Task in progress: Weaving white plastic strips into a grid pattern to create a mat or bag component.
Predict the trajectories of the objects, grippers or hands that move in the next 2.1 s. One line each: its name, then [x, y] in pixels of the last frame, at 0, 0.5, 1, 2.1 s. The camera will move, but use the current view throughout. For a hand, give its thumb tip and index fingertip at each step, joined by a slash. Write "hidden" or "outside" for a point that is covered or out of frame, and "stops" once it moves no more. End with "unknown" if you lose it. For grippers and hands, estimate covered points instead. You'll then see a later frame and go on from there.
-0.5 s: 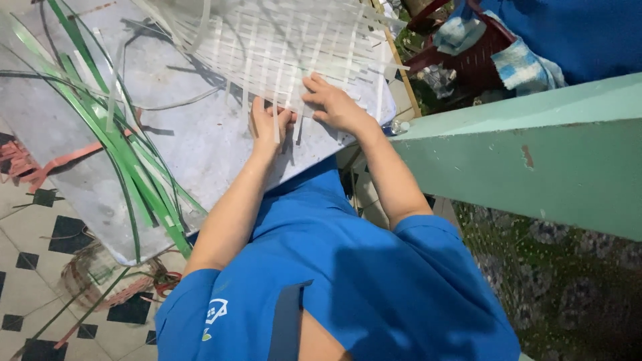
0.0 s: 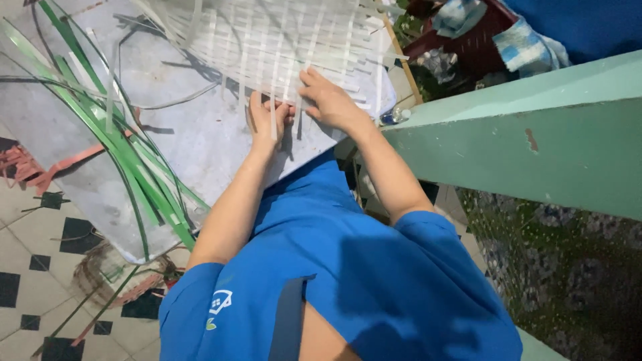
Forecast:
white woven plastic strip mat: [279, 45] [270, 40] [277, 41] [253, 80]
left hand: [284, 106]/[273, 98] [216, 89]/[217, 82] [236, 89]/[231, 74] [199, 108]/[179, 107]
right hand: [309, 113]/[297, 96] [288, 118]/[289, 82] [290, 104]/[287, 84] [290, 142]/[280, 129]

